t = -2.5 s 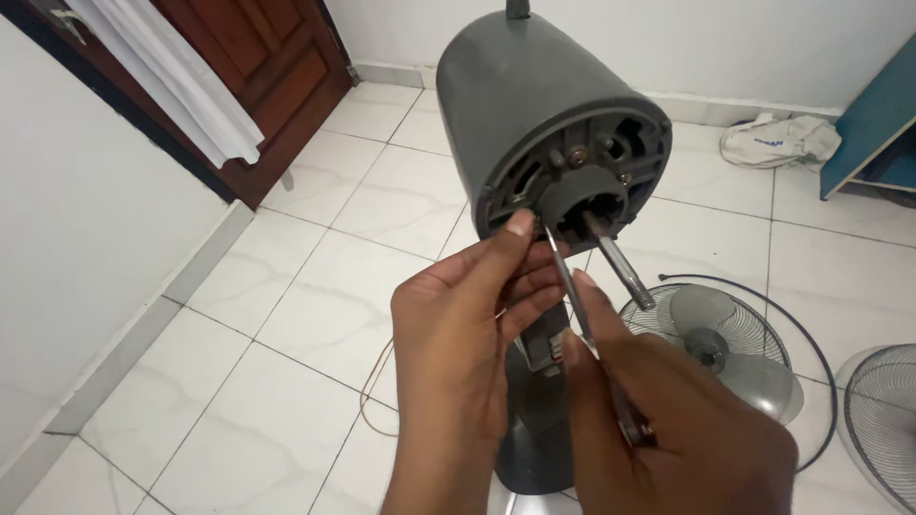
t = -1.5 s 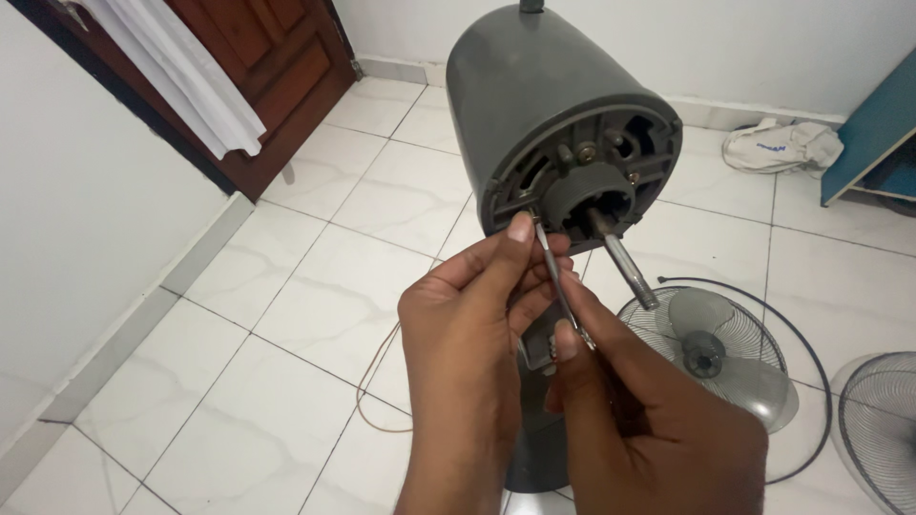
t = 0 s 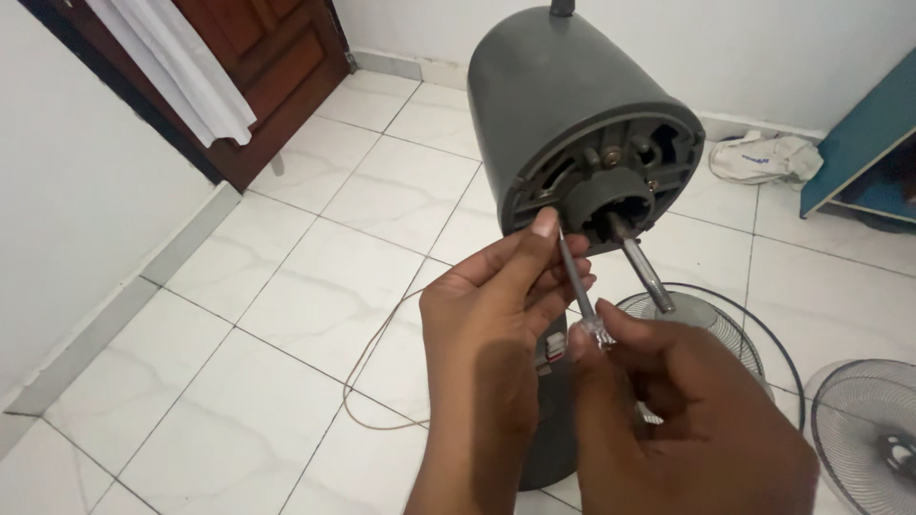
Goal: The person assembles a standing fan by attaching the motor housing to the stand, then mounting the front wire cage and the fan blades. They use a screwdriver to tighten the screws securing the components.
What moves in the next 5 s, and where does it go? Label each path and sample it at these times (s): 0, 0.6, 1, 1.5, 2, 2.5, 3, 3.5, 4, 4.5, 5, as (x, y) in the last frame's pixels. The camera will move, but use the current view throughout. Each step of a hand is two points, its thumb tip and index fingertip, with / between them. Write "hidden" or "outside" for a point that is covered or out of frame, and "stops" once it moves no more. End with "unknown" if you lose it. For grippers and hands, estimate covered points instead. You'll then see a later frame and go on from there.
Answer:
clear-handled screwdriver: (597, 329) (593, 322) (581, 326) (595, 325) (590, 323) (591, 333) (592, 338) (584, 348) (592, 351) (582, 339) (588, 339)
gray fan motor housing on stand: (584, 126) (578, 134) (580, 136) (582, 136) (588, 138) (595, 143) (588, 142) (591, 149) (583, 152) (584, 150) (575, 145)
small brass screw: (557, 216) (556, 222) (552, 222) (547, 217) (544, 212) (553, 225) (553, 225) (559, 236) stops
left hand: (542, 219)/(565, 239) (543, 221)/(565, 242) (536, 223)/(555, 239) (535, 232)/(553, 243) (493, 148)/(483, 79) (542, 229)/(545, 112) (545, 235)/(538, 120) (535, 241)/(545, 131) (545, 247)/(542, 129) (531, 239)/(542, 126) (530, 239)/(539, 130)
right hand: (583, 338)/(599, 320) (593, 339)/(603, 318) (576, 346)/(592, 325) (587, 354)/(601, 323) (591, 360)/(592, 327) (594, 344)/(584, 347) (561, 354)/(600, 344) (598, 325)/(532, 363) (611, 325)/(575, 340) (585, 335)/(573, 350) (574, 348)/(590, 349)

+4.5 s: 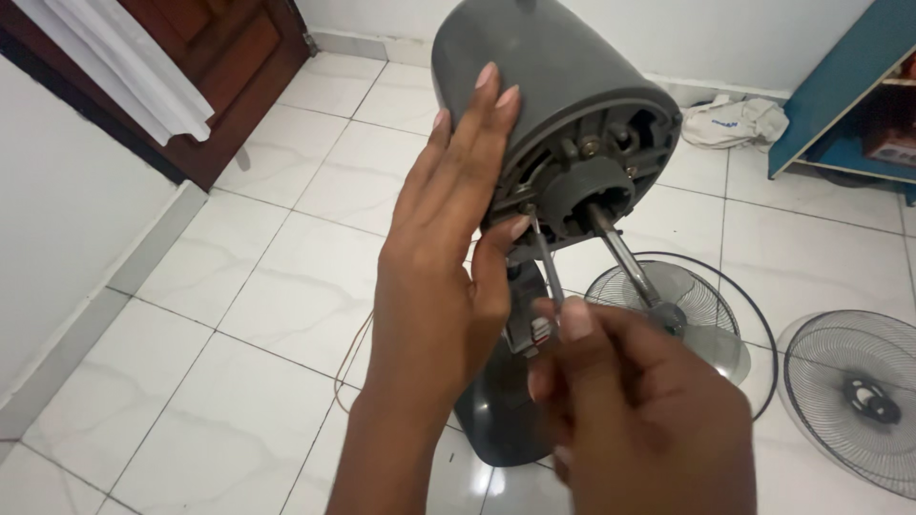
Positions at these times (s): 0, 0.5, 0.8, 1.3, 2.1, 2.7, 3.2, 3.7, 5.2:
clear-handled screwdriver: (563, 318) (568, 317) (575, 314) (569, 310) (574, 311) (566, 308) (570, 296) (578, 294) (648, 356)
gray fan motor housing on stand: (555, 117) (546, 113) (545, 112) (541, 112) (538, 115) (525, 111) (520, 103) (518, 104) (537, 130)
small brass screw: (531, 212) (529, 208) (533, 208) (524, 204) (528, 201) (524, 197) (526, 192) (534, 193) hidden
left hand: (504, 218)/(509, 92) (503, 217)/(506, 97) (509, 204)/(505, 96) (516, 220)/(496, 94) (497, 210)/(495, 100) (503, 206)/(485, 102) (498, 196)/(485, 96) (499, 196)/(485, 97) (504, 251)/(508, 150)
right hand: (565, 315)/(554, 329) (555, 327)/(570, 326) (601, 295)/(558, 308) (609, 311)/(550, 306) (601, 295)/(549, 311) (546, 304)/(590, 281) (594, 293)/(549, 311) (592, 297)/(575, 299) (646, 377)/(621, 372)

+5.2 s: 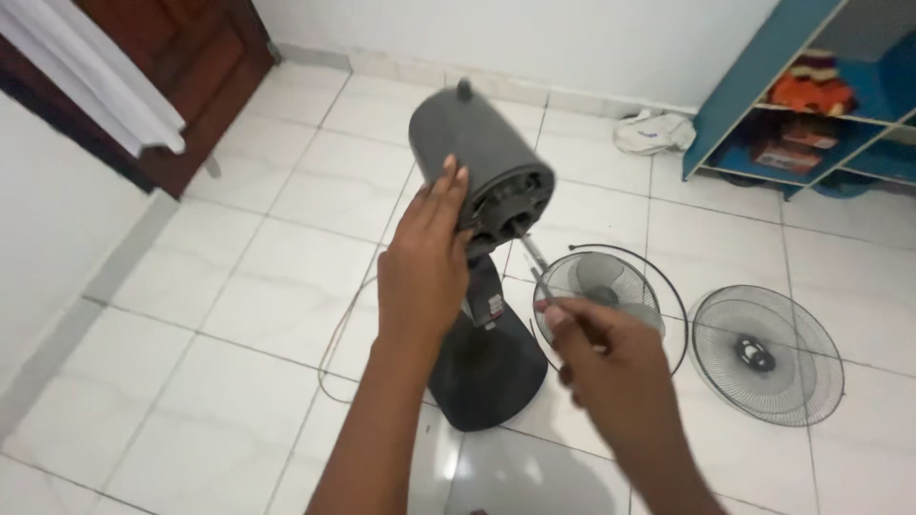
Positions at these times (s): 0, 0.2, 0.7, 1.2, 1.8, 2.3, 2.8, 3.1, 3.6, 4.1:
clear-handled screwdriver: (550, 298) (624, 301) (651, 316) (633, 309) (631, 301) (661, 325) (662, 336) (657, 312) (608, 231) (519, 205)
gray fan motor housing on stand: (481, 160) (486, 175) (481, 186) (476, 181) (491, 182) (496, 180) (511, 180) (510, 172) (492, 181) (456, 201)
left hand: (463, 236)/(463, 172) (457, 242)/(466, 189) (444, 247)/(448, 195) (448, 245)/(449, 195) (460, 244)/(459, 195) (462, 211)/(493, 148) (485, 206)/(502, 153) (484, 209)/(495, 156) (468, 230)/(490, 166) (388, 194)/(393, 169)
right hand: (546, 307)/(537, 311) (625, 312)/(608, 311) (649, 325)/(629, 317) (631, 318)/(611, 317) (623, 303)/(607, 305) (655, 328)/(640, 327) (662, 340)/(645, 343) (658, 314)/(642, 312) (589, 244)/(574, 198) (517, 167)/(479, 179)

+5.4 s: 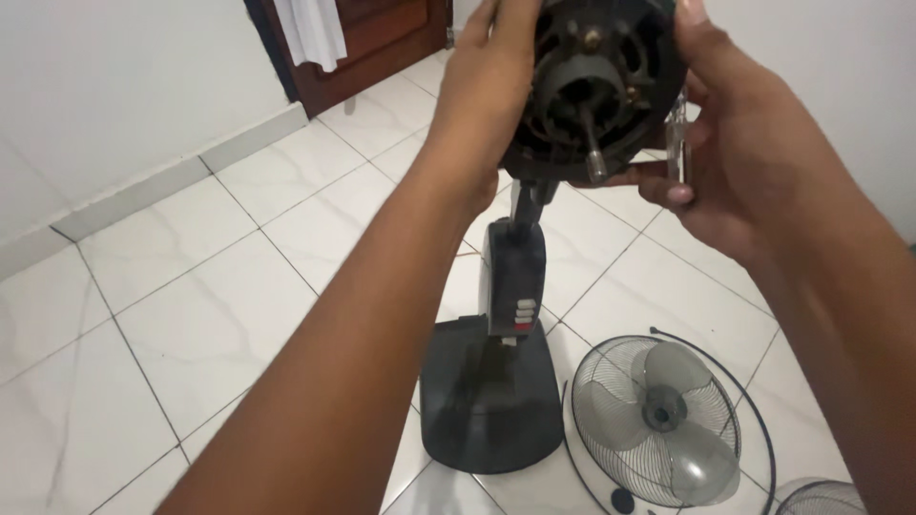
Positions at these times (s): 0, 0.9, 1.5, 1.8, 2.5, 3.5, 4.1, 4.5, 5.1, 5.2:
clear-handled screwdriver: (677, 114) (675, 174) (665, 142) (658, 166) (699, 140) (599, 310) (500, 281) (493, 234) (453, 203) (463, 196)
gray fan motor housing on stand: (590, 79) (602, 112) (587, 99) (588, 115) (579, 89) (485, 62) (429, 62) (416, 53) (397, 48) (389, 45)
left hand: outside/(538, 4) (565, 65)/(558, 57) (519, 29)/(521, 37) (536, 68)/(534, 61) outside/(539, 34) (474, 246)/(459, 225) (421, 226)/(410, 214) (414, 202)/(389, 196) (397, 204)/(378, 197) (391, 208)/(375, 204)
right hand: (699, 11)/(628, 72) (718, 110)/(639, 128) (698, 50)/(607, 95) (695, 102)/(618, 111) (733, 61)/(639, 101) (599, 318)/(585, 310) (495, 288)/(485, 271) (484, 237)/(474, 213) (470, 214)/(467, 221) (473, 205)/(470, 206)

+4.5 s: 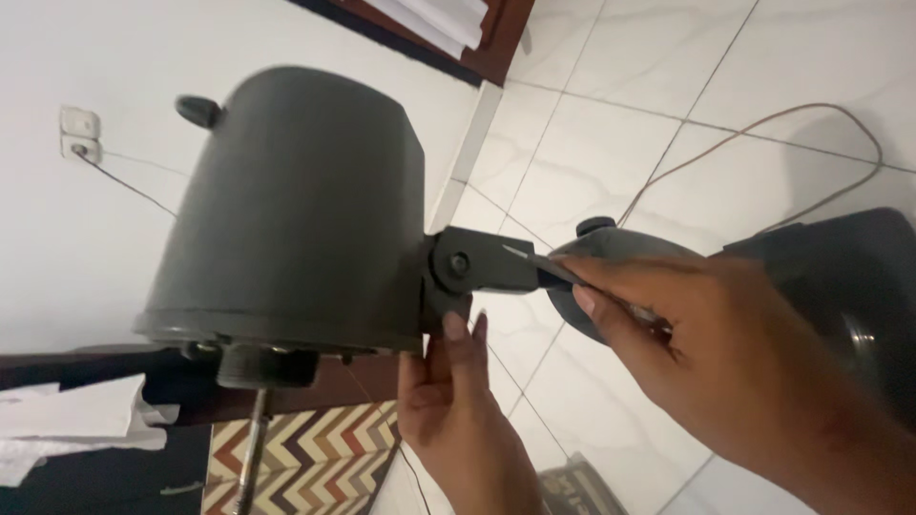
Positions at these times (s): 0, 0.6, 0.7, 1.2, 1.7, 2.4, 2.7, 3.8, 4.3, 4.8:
clear-handled screwdriver: (601, 290) (518, 275) (517, 273) (510, 274) (506, 266) (887, 349) outside outside outside hidden
gray fan motor housing on stand: (293, 217) (274, 226) (269, 225) (265, 242) (267, 236) (258, 221) (436, 136) (565, 80) (565, 80) hidden
left hand: (457, 316)/(441, 297) (442, 322)/(431, 304) (440, 324)/(433, 309) (447, 336)/(430, 325) (444, 334)/(429, 328) (448, 289)/(427, 264) (569, 209)/(561, 190) (669, 381)/(656, 357) (773, 391)/(747, 366) outside
right hand: (581, 313)/(563, 261) (546, 286)/(554, 282) (533, 289)/(539, 276) (552, 295)/(563, 290) (562, 281)/(559, 276) (906, 391)/(882, 349) outside outside outside unknown

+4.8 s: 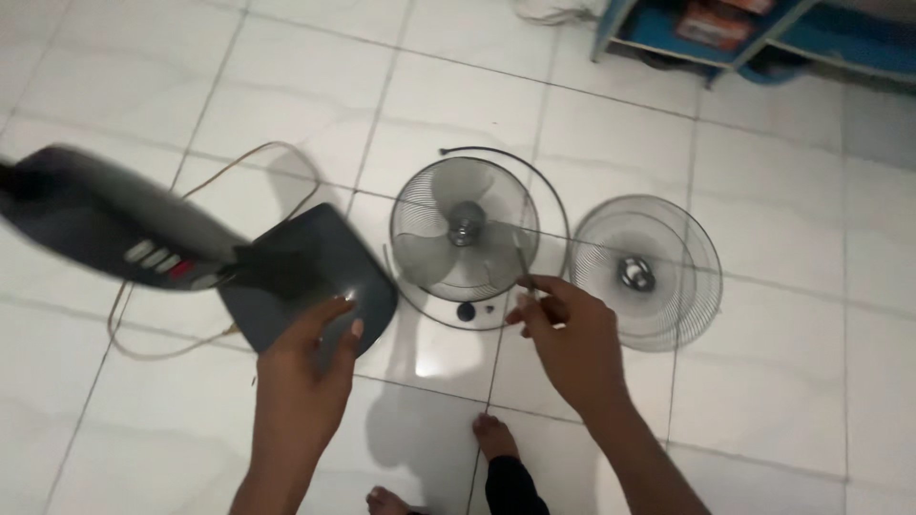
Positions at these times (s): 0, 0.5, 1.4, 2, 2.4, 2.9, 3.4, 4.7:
clear-handled screwdriver: (531, 286) (687, 353) (671, 255) (659, 248) (628, 257) hidden hidden hidden
round wire fan cage with open hub: (644, 273) (644, 273) (644, 273) (644, 273) (644, 273) (581, 243) (584, 234) (539, 139)
black plastic lock nut ring: (640, 275) (640, 275) (640, 275) (640, 275) (640, 275) (582, 250) (665, 291) (703, 200)
left hand: (356, 328)/(343, 303) (446, 332)/(435, 311) (517, 287)/(505, 276) (536, 238)/(528, 231) (519, 228)/(510, 214) (504, 218)/(498, 213) (515, 211)/(517, 204) (427, 154)/(411, 140)
right hand: (520, 297)/(518, 278) (677, 357)/(671, 341) (666, 251)/(658, 249) (655, 245)/(653, 246) (622, 254)/(624, 254) (582, 245)/(600, 230) (648, 269)/(670, 267) (694, 174)/(710, 164)

